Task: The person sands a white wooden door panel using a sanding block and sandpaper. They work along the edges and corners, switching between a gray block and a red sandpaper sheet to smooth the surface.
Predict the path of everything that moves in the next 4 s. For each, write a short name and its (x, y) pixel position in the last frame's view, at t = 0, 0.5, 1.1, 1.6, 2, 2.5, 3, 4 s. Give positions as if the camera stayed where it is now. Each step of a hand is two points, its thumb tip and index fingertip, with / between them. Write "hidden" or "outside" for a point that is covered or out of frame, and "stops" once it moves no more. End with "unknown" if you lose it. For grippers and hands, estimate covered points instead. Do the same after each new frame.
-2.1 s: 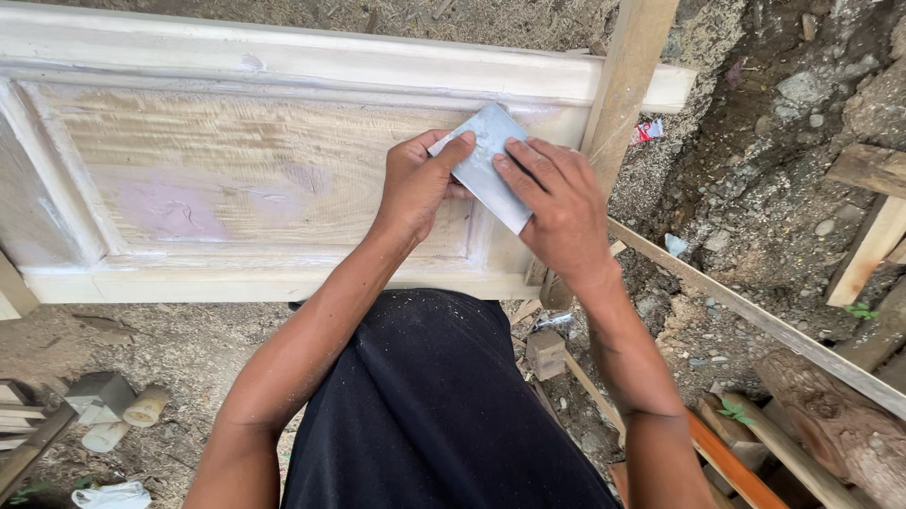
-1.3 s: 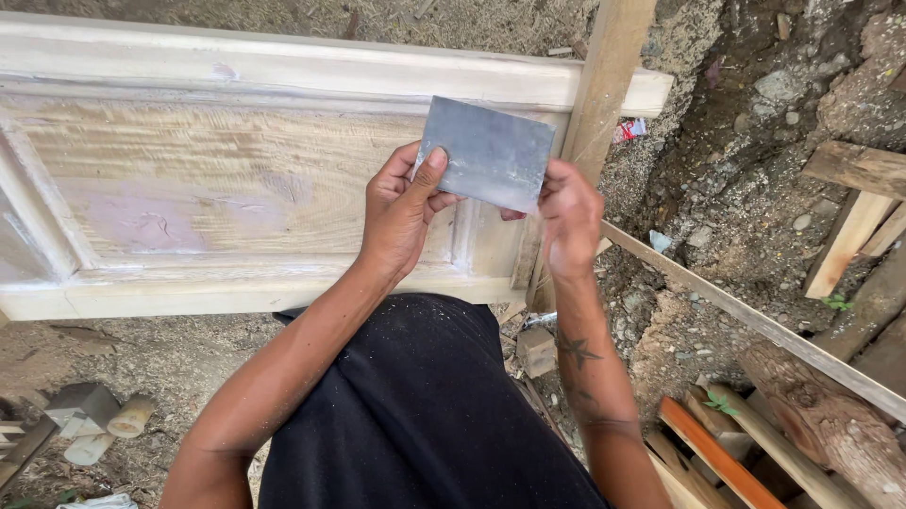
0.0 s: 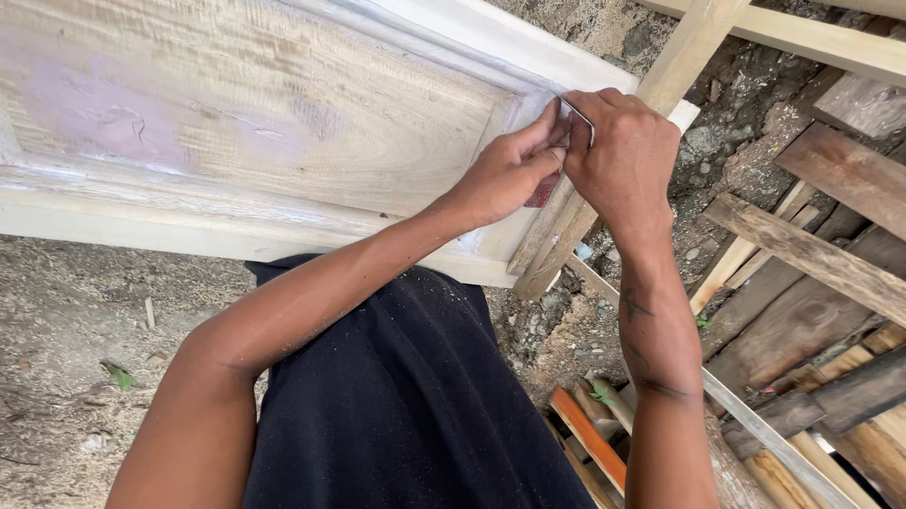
gray rectangular scraper sheet: (580, 120) (581, 109) (569, 107) (569, 108) (570, 107) (558, 111) (577, 95) (578, 95)
left hand: (567, 144)/(560, 85) (573, 192)/(559, 102) (571, 188)/(553, 112) (578, 186)/(562, 111) (572, 186)/(549, 110) (559, 180)/(556, 114) (575, 172)/(552, 101) (577, 175)/(555, 95)
right hand: (581, 117)/(570, 95) (573, 96)/(568, 91) (569, 99)/(560, 91) (574, 103)/(561, 91) (575, 103)/(565, 89) (560, 113)/(557, 92) (583, 103)/(567, 94) (576, 89)/(569, 85)

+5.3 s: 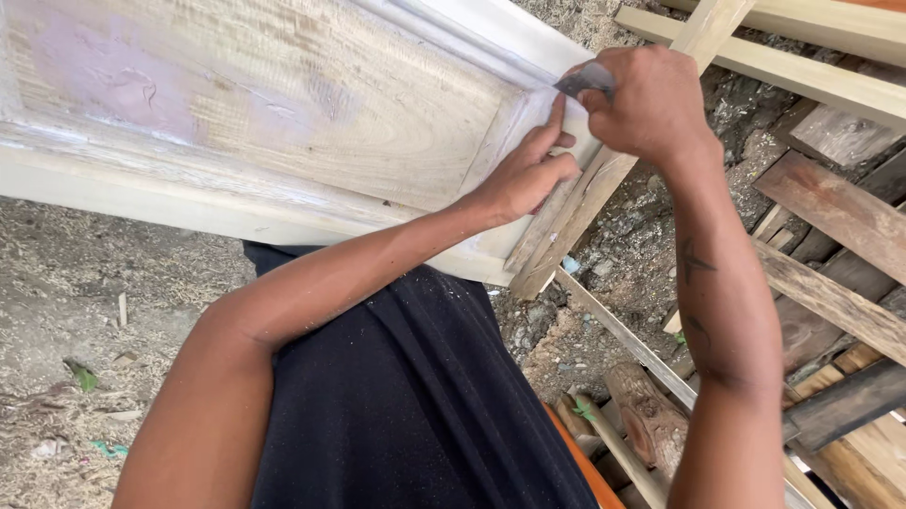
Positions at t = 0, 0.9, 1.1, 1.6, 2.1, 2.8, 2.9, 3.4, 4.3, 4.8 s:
gray rectangular scraper sheet: (585, 79) (579, 98) (574, 100) (550, 116) (577, 104) (553, 118) (552, 117) (573, 89) (580, 96) (571, 111)
left hand: (575, 166)/(561, 94) (574, 175)/(552, 97) (578, 175)/(550, 98) (550, 181)/(556, 162) (554, 177)/(536, 104) (547, 182)/(554, 164) (543, 182)/(546, 172) (563, 166)/(559, 94) (552, 162)/(547, 87) (555, 171)/(551, 88)
right hand: (589, 94)/(580, 79) (579, 96)/(565, 83) (581, 102)/(565, 88) (572, 118)/(564, 85) (579, 95)/(562, 92) (567, 127)/(565, 85) (566, 132)/(562, 85) (573, 82)/(560, 80) (579, 100)/(563, 82) (570, 103)/(567, 79)

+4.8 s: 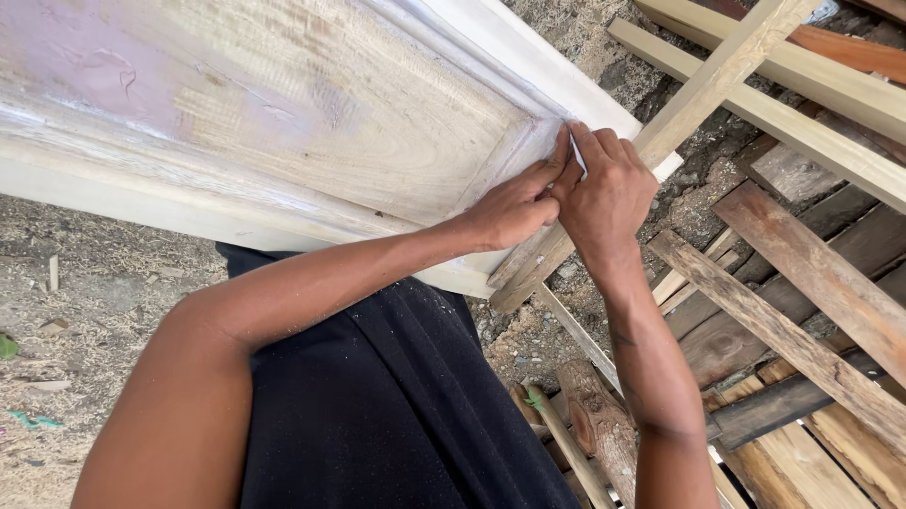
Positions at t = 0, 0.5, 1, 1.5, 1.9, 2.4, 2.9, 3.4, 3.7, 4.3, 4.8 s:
gray rectangular scraper sheet: (578, 156) (586, 131) (599, 140) (578, 129) (575, 119) (584, 107) (616, 144) (593, 132) (589, 135) (574, 115) (597, 144)
left hand: (554, 209)/(559, 125) (562, 213)/(554, 127) (565, 219)/(564, 127) (565, 215)/(570, 144) (573, 217)/(561, 118) (543, 198)/(551, 138) (546, 163)/(530, 165) (556, 128)/(531, 157) (560, 167)/(575, 121) (588, 209)/(591, 129) (542, 197)/(544, 147)
right hand: (577, 148)/(578, 124) (581, 120)/(573, 117) (592, 136)/(583, 124) (589, 127)/(576, 117) (567, 117)/(567, 120) (607, 114)/(610, 107) (619, 150)/(606, 139) (589, 141)/(583, 125) (591, 131)/(580, 125) (578, 117)/(572, 109) (593, 152)/(588, 136)

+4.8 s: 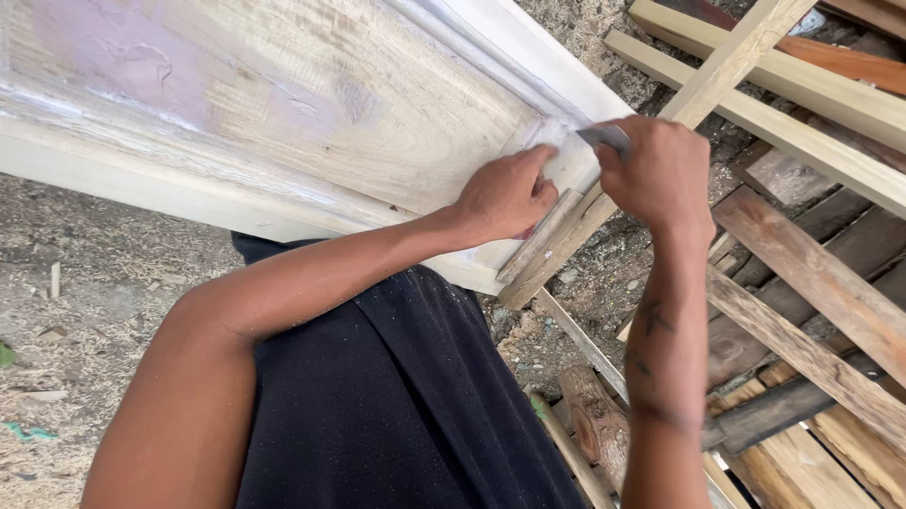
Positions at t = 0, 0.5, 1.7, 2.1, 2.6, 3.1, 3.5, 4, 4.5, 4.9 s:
gray rectangular scraper sheet: (606, 137) (633, 222) (585, 223) (576, 190) (585, 169) (585, 171) (583, 172) (575, 179) (548, 180) (545, 175)
left hand: (552, 191)/(552, 144) (533, 184)/(565, 116) (493, 157)/(505, 107) (561, 194)/(565, 159) (545, 206)/(558, 159) (550, 215)/(556, 158) (548, 218)/(557, 158) (546, 214)/(562, 155) (535, 166)/(519, 159) (542, 156)/(516, 157)
right hand: (602, 145)/(597, 130) (619, 210)/(629, 198) (591, 203)/(604, 182) (576, 166)/(588, 147) (580, 157)/(592, 137) (579, 154)/(590, 137) (579, 154)/(588, 136) (568, 162)/(576, 150) (568, 203)/(560, 197) (572, 167)/(563, 176)

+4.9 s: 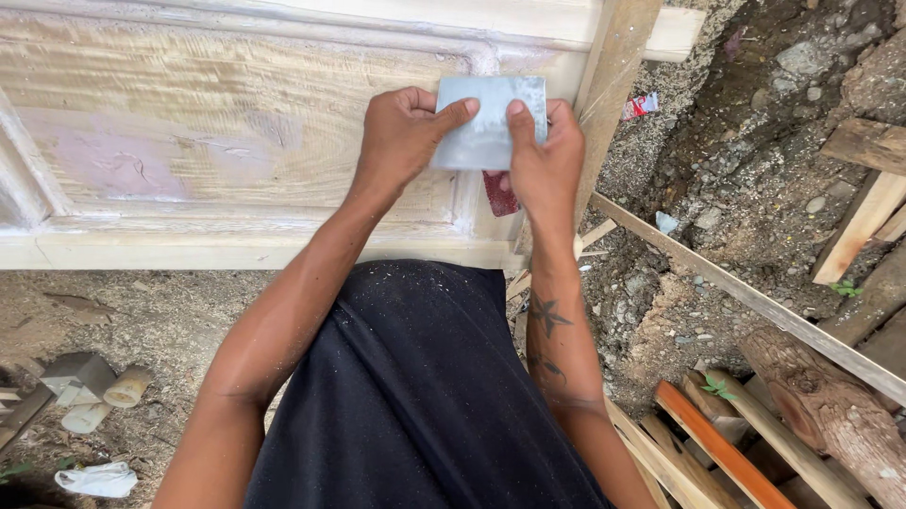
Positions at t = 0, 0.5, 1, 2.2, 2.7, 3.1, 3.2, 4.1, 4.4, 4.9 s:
gray rectangular scraper sheet: (490, 123) (491, 111) (487, 105) (487, 106) (488, 108) (491, 107) (490, 94) (687, 100) (554, 114) (525, 100)
left hand: (470, 105)/(453, 117) (472, 89)/(457, 110) (473, 80)/(456, 104) (474, 81)/(455, 103) (474, 83)/(457, 104) (475, 77)/(456, 101) (474, 73)/(457, 98) (501, 144)/(494, 66) (466, 97)/(466, 80) (485, 96)/(485, 93)
right hand: (515, 101)/(516, 115) (505, 91)/(524, 102) (490, 108)/(544, 71) (501, 94)/(540, 71) (505, 93)/(542, 76) (504, 84)/(547, 69) (505, 77)/(550, 65) (664, 107)/(673, 83) (539, 130)/(556, 94) (511, 94)/(517, 83)

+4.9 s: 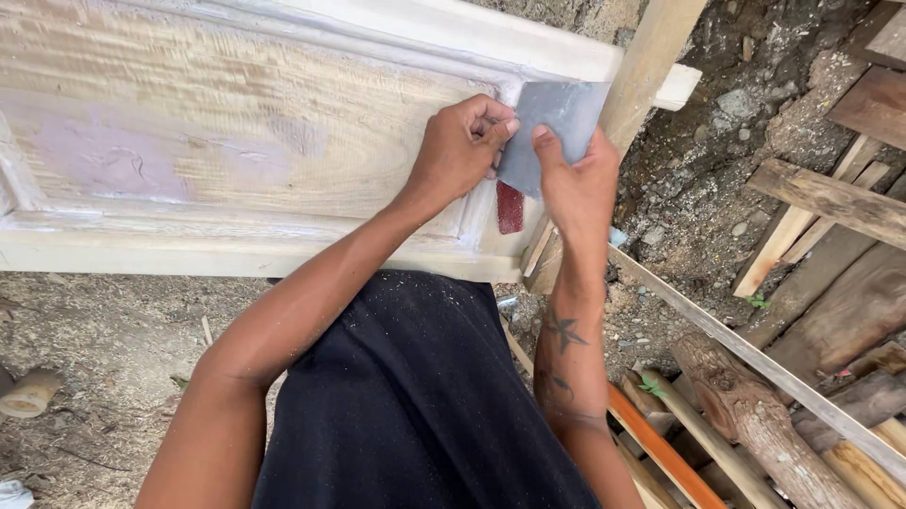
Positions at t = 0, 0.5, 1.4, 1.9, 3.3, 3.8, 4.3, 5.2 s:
gray rectangular scraper sheet: (552, 136) (559, 128) (558, 109) (554, 112) (553, 115) (550, 113) (547, 105) (558, 117)
left hand: (515, 127)/(512, 124) (528, 135)/(521, 90) (533, 150)/(525, 88) (530, 152)/(523, 93) (506, 160)/(531, 102) (505, 157)/(532, 97) (505, 145)/(529, 96) (533, 154)/(530, 100)
right hand: (542, 129)/(547, 119) (547, 116)/(555, 120) (546, 108)/(543, 110) (542, 113)/(545, 108) (538, 117)/(535, 123) (538, 113)/(538, 110) (540, 108)/(535, 102) (547, 120)/(550, 129)

